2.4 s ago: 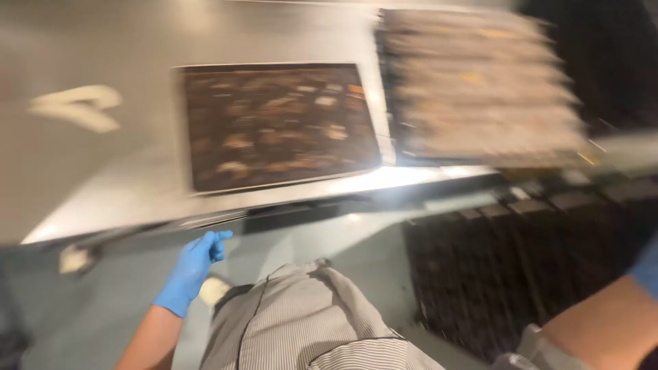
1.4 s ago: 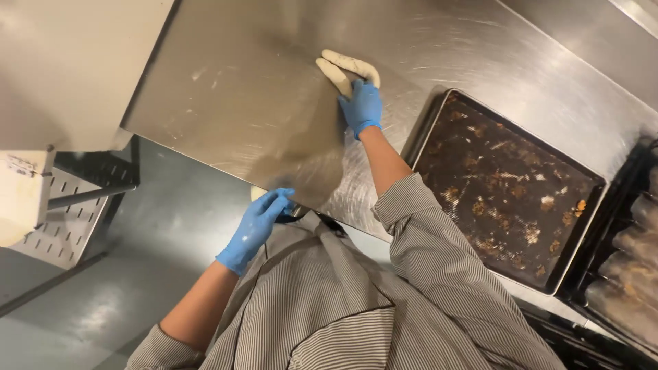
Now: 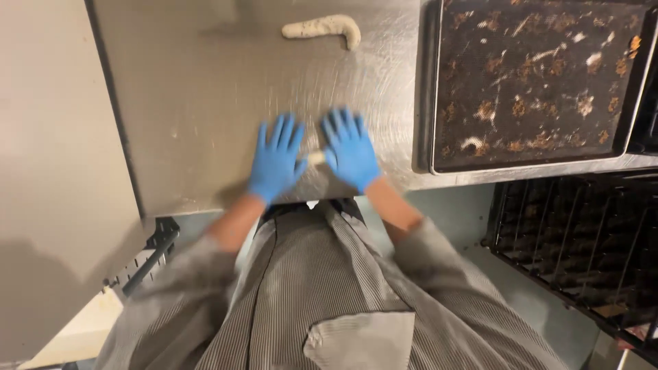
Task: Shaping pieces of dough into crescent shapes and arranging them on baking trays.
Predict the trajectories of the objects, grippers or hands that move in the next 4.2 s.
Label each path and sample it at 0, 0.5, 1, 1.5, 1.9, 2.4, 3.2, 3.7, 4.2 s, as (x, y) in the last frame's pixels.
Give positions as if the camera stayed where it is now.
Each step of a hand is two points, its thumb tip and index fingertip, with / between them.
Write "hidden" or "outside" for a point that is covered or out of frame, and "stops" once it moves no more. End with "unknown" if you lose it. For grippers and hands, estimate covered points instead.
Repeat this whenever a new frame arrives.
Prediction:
tapered dough roll: (316, 157) (314, 126) (321, 145) (312, 197) (309, 142) (317, 141) (313, 165) (317, 162) (392, 129)
left hand: (306, 155)/(300, 123) (280, 110)/(245, 80) (280, 131)/(242, 102) (270, 212)/(249, 181) (300, 142)/(298, 112) (304, 148)/(282, 112) (264, 168)/(234, 136) (283, 175)/(263, 140) (372, 136)/(372, 116)
right hand: (326, 147)/(331, 114) (346, 109)/(382, 83) (361, 131)/(397, 106) (355, 210)/(371, 176) (293, 138)/(300, 105) (332, 136)/(360, 102) (356, 170)/(385, 134) (353, 166)/(367, 130) (406, 138)/(410, 128)

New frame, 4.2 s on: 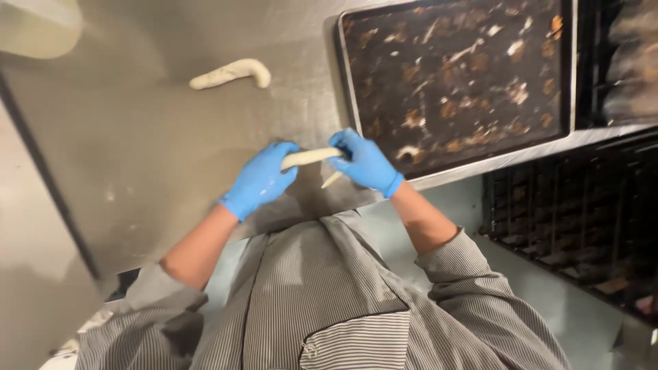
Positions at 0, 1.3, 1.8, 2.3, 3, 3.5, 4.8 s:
tapered dough roll: (311, 156) outside outside outside (401, 32) stops
speckled dough roll: (233, 71) (233, 71) (233, 71) (233, 71) (261, 54) (274, 144) (288, 157)
left hand: (293, 167)/(291, 148) (349, 39)/(346, 39) (358, 41)/(358, 40) (370, 19)/outside (244, 66)/(239, 58) (264, 136)/(254, 113) (279, 161)/(246, 131)
right hand: (330, 162)/(333, 151) (406, 33)/(395, 28) (403, 36)/(395, 26) (385, 20)/outside (279, 66)/(284, 38) (276, 132)/(280, 117) (289, 140)/(312, 103)

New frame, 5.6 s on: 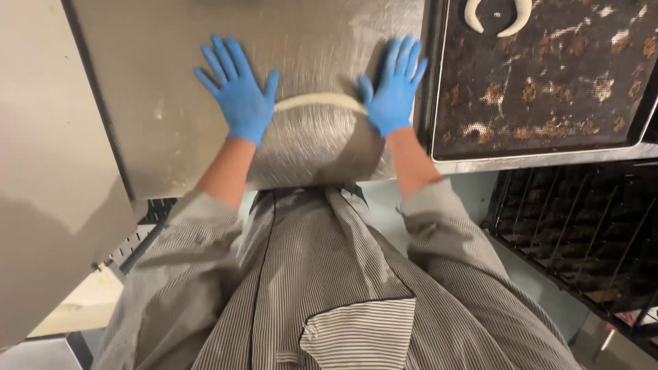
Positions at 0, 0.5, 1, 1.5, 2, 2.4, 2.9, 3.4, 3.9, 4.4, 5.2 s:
speckled dough roll: (319, 99) (322, 149) (326, 160) (343, 171) (530, 130) (640, 37) (652, 21) (653, 26) outside outside outside
left hand: (279, 88)/(231, 57) (286, 148)/(246, 108) (287, 184)/(267, 148) (318, 173)/(314, 164) (511, 143)/(505, 132) (611, 47)/(602, 43) (637, 31)/(626, 13) (636, 44)/(654, 2) (649, 10)/outside (646, 16)/outside (621, 42)/(618, 42)
right hand: (361, 86)/(404, 55) (358, 127)/(396, 87) (363, 171)/(383, 134) (370, 177)/(371, 166) (546, 143)/(557, 132) (648, 50)/outside outside outside outside outside outside

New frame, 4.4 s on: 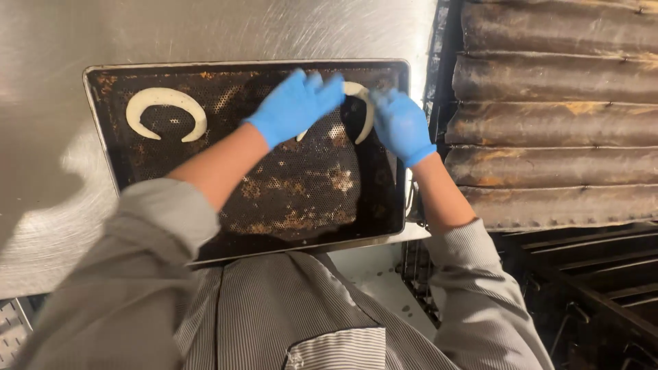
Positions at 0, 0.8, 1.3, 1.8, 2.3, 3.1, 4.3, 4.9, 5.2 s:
speckled dough roll: (350, 88) (343, 84) (324, 73) (343, 159) stops
long tapered dough roll: hidden hidden hidden hidden hidden hidden outside (127, 159) (127, 159)
left hand: (316, 98)/(320, 76) (317, 119)/(317, 119) (303, 133)/(305, 125) (126, 296)/(117, 283) outside outside outside outside outside
right hand: (372, 112)/(374, 88) (365, 130)/(359, 116) (339, 102)/(336, 75) (274, 138)/(276, 118) (156, 280)/(152, 268) outside outside (44, 340)/(52, 307) (131, 306)/(137, 290)

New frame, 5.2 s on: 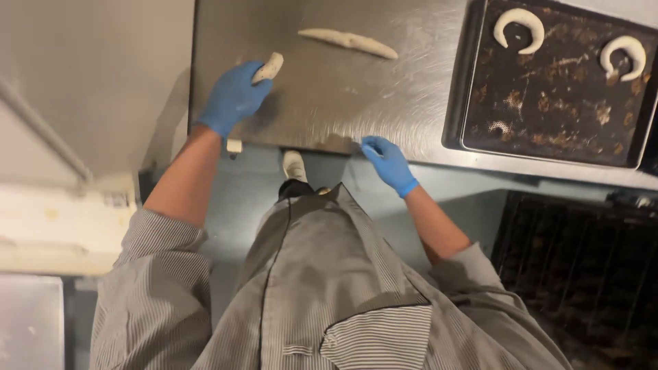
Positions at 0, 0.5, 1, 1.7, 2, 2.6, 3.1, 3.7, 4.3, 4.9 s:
long tapered dough roll: (349, 40) (348, 75) (336, 134) (342, 134) (340, 154) (340, 142) (341, 128) (349, 156) (342, 152) (336, 166)
thick speckled dough roll: (266, 70) (227, 78) stops
left hand: (270, 84)/(263, 81) (351, 37)/(342, 16) (338, 143)/(341, 112) (347, 128)/(343, 80) (330, 179)/(335, 142) (323, 143)/(314, 99) (326, 118)/(329, 78) (337, 170)/(346, 140) (314, 166)/(307, 128) (302, 173)/(294, 135)
right hand: (364, 151)/(363, 142) (367, 38)/(374, 27) (339, 141)/(343, 108) (344, 96)/(358, 64) (345, 145)/(355, 114) (355, 124)/(374, 92) (350, 95)/(378, 64) (341, 155)/(356, 121) (355, 155)/(381, 118) (364, 169)/(389, 134)

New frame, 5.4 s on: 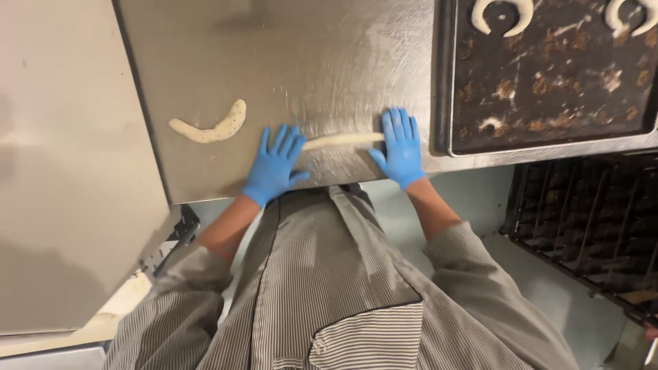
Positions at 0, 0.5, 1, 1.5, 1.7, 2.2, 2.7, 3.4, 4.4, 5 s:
long tapered dough roll: (340, 139) (340, 154) (488, 118) (561, 43) (559, 44) (570, 40) (583, 44) (571, 37) (544, 23) (544, 23)
thick speckled dough roll: (213, 134) (213, 134) (213, 134) hidden hidden hidden hidden hidden (199, 94) (279, 94)
left hand: (307, 172)/(295, 131) (324, 161)/(321, 145) (484, 135)/(473, 122) (552, 59)/(550, 39) (547, 44)/(550, 38) (540, 70)/(535, 70) (587, 53)/(601, 22) (537, 73)/(535, 72) (220, 103)/(204, 86) (297, 108)/(290, 104)
right hand: (369, 147)/(386, 112) (355, 156)/(359, 141) (499, 128)/(506, 121) (568, 58)/(588, 42) (575, 58)/(586, 38) (590, 82)/(584, 74) (586, 65)/(597, 54) (588, 76)/(588, 65) (412, 113)/(409, 102) (306, 98)/(300, 72)

